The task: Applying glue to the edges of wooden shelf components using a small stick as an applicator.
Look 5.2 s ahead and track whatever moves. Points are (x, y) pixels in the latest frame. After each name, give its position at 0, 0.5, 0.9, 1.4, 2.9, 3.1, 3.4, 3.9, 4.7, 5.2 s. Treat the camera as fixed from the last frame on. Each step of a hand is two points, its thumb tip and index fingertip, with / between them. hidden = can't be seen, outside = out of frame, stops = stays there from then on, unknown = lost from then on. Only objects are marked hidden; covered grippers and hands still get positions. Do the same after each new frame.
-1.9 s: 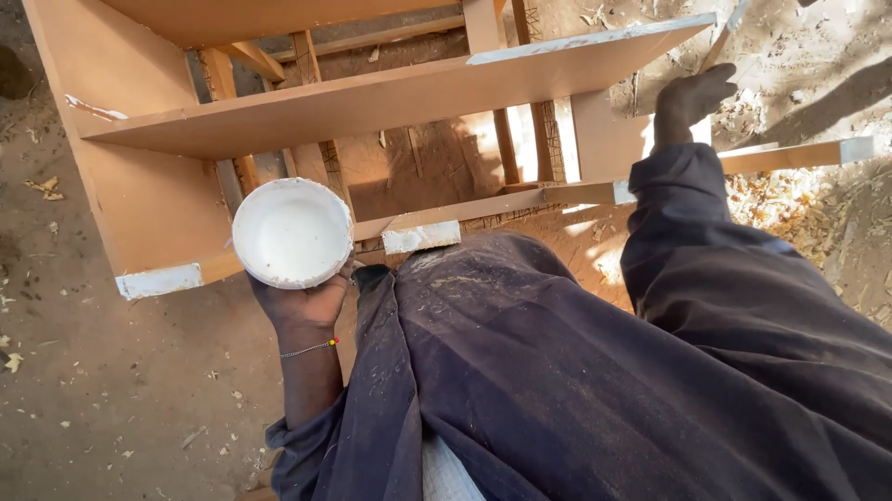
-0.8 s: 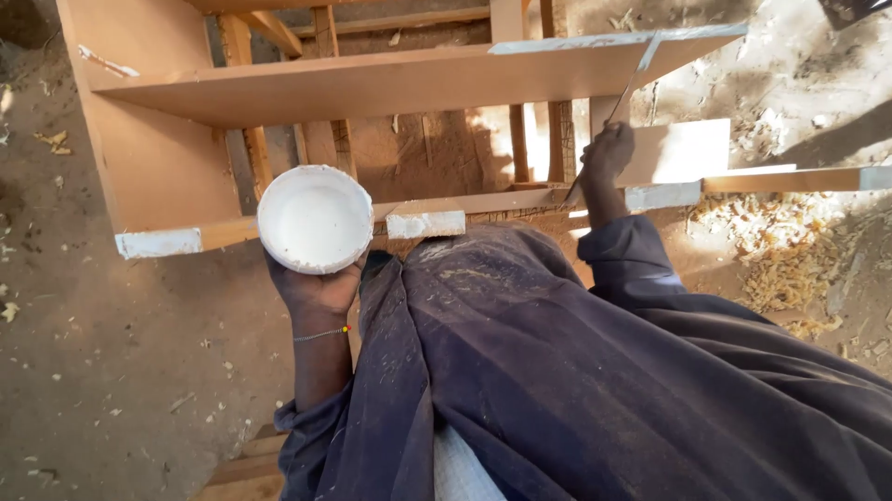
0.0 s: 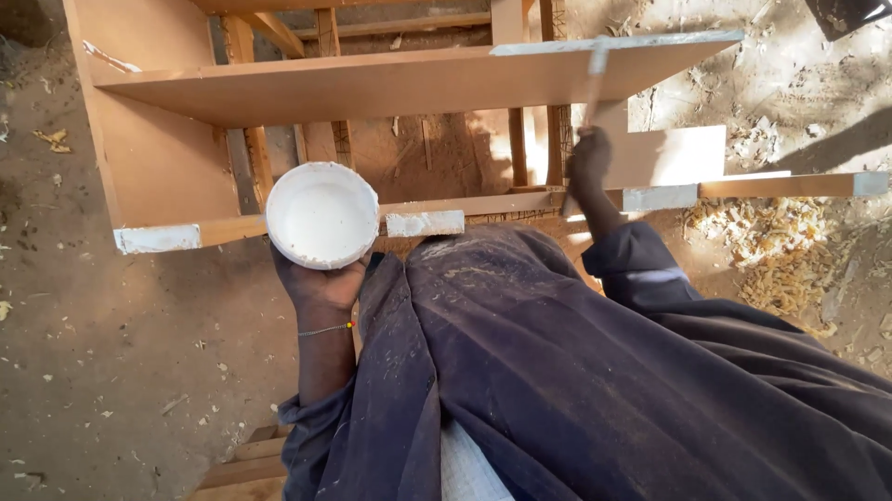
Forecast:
white glue tub: (322, 216) (335, 195) (350, 203) (314, 173) (274, 236) (273, 241) (266, 252) (255, 265) stops
wooden applicator stick: (587, 122) (452, 154) (475, 169) (464, 177) (433, 119) (431, 102) (407, 105) (362, 102) (333, 117) (323, 101)
left hand: (291, 211)/(324, 194) (274, 194)/(311, 192) (288, 190)/(324, 204) (264, 193)/(306, 181) (216, 244)/(258, 229) (211, 251)/(253, 235) (204, 262)/(244, 243) (194, 282)/(234, 260) (194, 296)/(235, 269) (203, 298)/(238, 260)
right hand: (583, 137)/(575, 141) (460, 147)/(450, 139) (456, 178)/(446, 190) (485, 179)/(476, 173) (446, 129)/(442, 116) (437, 119)/(433, 106) (416, 117)/(409, 106) (380, 116)/(372, 108) (345, 124)/(339, 121) (348, 107)/(328, 100)

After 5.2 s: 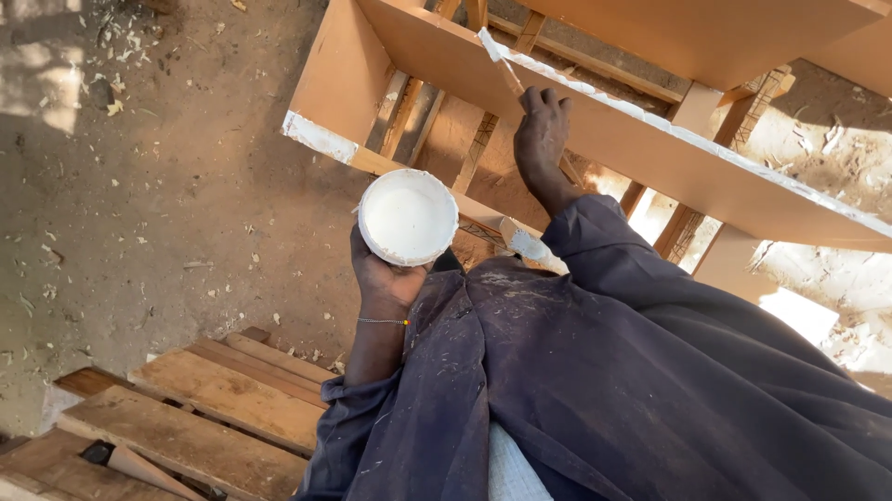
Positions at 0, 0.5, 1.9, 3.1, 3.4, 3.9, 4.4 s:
white glue tub: (407, 217) (427, 207) (468, 194) (225, 119) (232, 68) (239, 27) outside
wooden applicator stick: (524, 102) (579, 110) (700, 204) (466, 87) (390, 17) (256, 73) (342, 103)
left hand: (358, 217)/(391, 198) (391, 196)/(425, 188) (449, 175)/(482, 180) (167, 112)/(216, 114) (168, 49)/(218, 63) outside/(224, 2) outside
right hand: (542, 118)/(529, 103) (576, 142)/(576, 136) (684, 225)/(692, 217) (461, 105)/(465, 93) (397, 51)/(402, 34) (244, 56)/(250, 65) (342, 122)/(348, 113)

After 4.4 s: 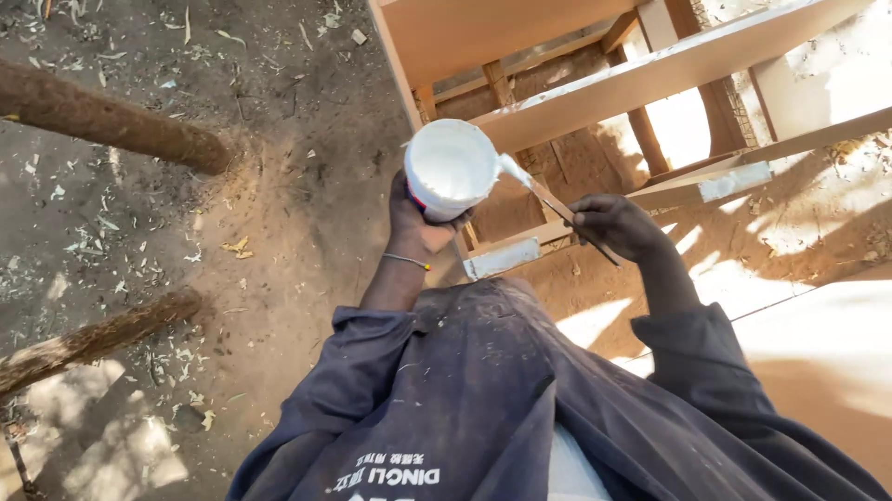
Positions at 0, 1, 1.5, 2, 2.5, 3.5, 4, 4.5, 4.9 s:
white glue tub: (450, 168) (341, 150) (325, 160) (328, 165) (331, 173) (358, 170) (342, 172) (317, 170) (333, 175)
wooden applicator stick: (559, 207) (508, 177) (486, 184) (474, 177) (479, 185) (467, 263) (446, 258) (414, 229) (465, 283)
left hand: (406, 164)/(439, 173) (294, 149)/(338, 160) (275, 151)/(320, 162) (276, 160)/(321, 172) (284, 165)/(324, 176) (311, 151)/(347, 172) (299, 142)/(334, 167) (276, 145)/(312, 166) (292, 149)/(325, 172)
right hand: (575, 218)/(571, 210) (516, 191)/(515, 178) (491, 193)/(487, 182) (486, 193)/(477, 183) (490, 199)/(480, 191) (470, 279)/(474, 269) (443, 277)/(445, 271) (412, 250)/(412, 245) (450, 308)/(452, 306)

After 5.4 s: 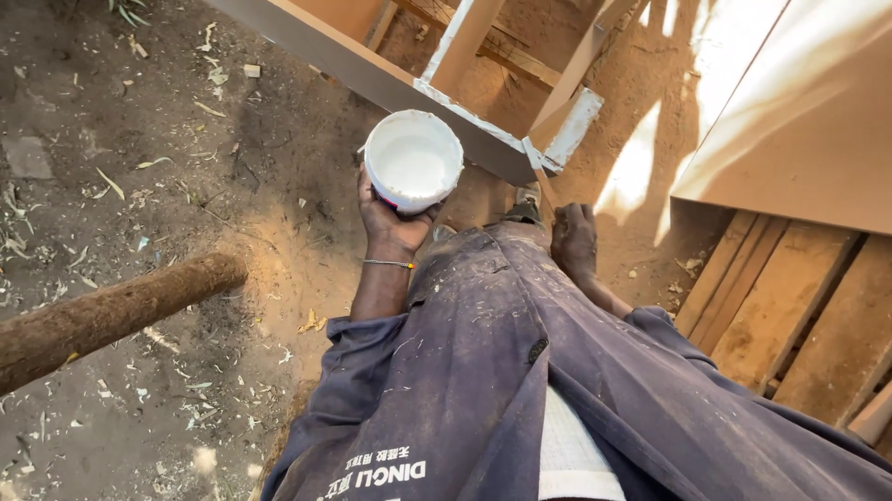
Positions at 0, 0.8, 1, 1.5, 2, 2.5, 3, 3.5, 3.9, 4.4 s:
white glue tub: (413, 160) (369, 164) (369, 152) (342, 84) outside outside outside outside outside outside
wooden applicator stick: (548, 192) (505, 130) (491, 98) (470, 59) (370, 18) (393, 138) (387, 139) (351, 110) (351, 119) (256, 70)
left hand: (362, 155)/(398, 162) (319, 169)/(361, 166) (313, 156)/(353, 156) (282, 44)/(310, 74) outside outside outside outside outside outside
right hand: (555, 220)/(558, 215) (518, 156)/(517, 148) (515, 125)/(510, 115) (431, 77)/(444, 75) (383, 14)/(379, 25) (389, 144)/(396, 139) (380, 145)/(392, 145) (343, 117)/(355, 120) (341, 125)/(353, 125) (247, 77)/(261, 77)

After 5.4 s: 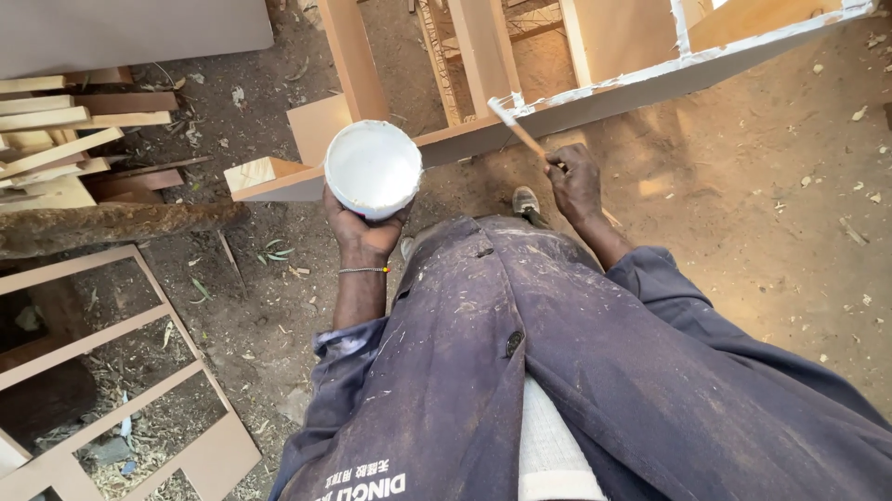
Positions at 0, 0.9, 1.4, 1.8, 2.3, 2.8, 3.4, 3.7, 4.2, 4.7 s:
white glue tub: (372, 168) (353, 177) (318, 196) (343, 200) (324, 207) (268, 183) (242, 224) (210, 240) (183, 278) (175, 304)
wooden applicator stick: (545, 157) (541, 171) (487, 177) (448, 182) (421, 218) (489, 183) (463, 195) (430, 195) (373, 202) (328, 199)
left hand: (331, 171)/(362, 163) (318, 188)/(348, 174) (285, 214)/(314, 196) (288, 211)/(322, 206) (276, 215)/(316, 213) (225, 197)/(270, 183) (203, 244)/(243, 226) (173, 266)/(212, 242) (153, 309)/(188, 283) (147, 340)/(181, 309)
right hand: (546, 166)/(548, 155) (543, 177)/(546, 168) (492, 183)/(492, 174) (435, 187)/(435, 183) (422, 219)/(424, 219) (488, 191)/(493, 182) (466, 199)/(469, 188) (434, 202)/(435, 191) (378, 206)/(376, 195) (335, 206)/(332, 197)

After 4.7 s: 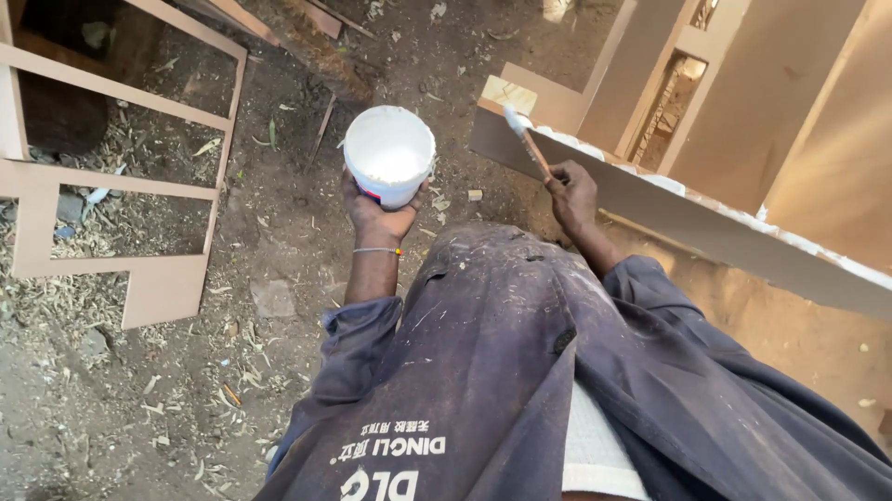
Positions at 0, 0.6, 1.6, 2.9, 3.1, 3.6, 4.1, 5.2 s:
white glue tub: (389, 154) (373, 168) (380, 159) (400, 152) (411, 146) (426, 145) (483, 140) (558, 135)
wooden applicator stick: (545, 170) (523, 139) (525, 163) (555, 148) (553, 140) (613, 217) (646, 193) (646, 222)
left hand: (348, 166)/(383, 162) (335, 175)/(369, 170) (339, 162)/(373, 160) (359, 158)/(392, 158) (372, 153)/(405, 154) (390, 141)/(418, 147) (442, 117)/(468, 131) (522, 110)/(542, 133)
right hand: (547, 179)/(550, 171) (534, 164)/(530, 154) (539, 185)/(532, 171) (556, 183)/(553, 171) (557, 175)/(556, 164) (613, 246)/(613, 233) (650, 225)/(645, 215) (647, 233)/(649, 214)

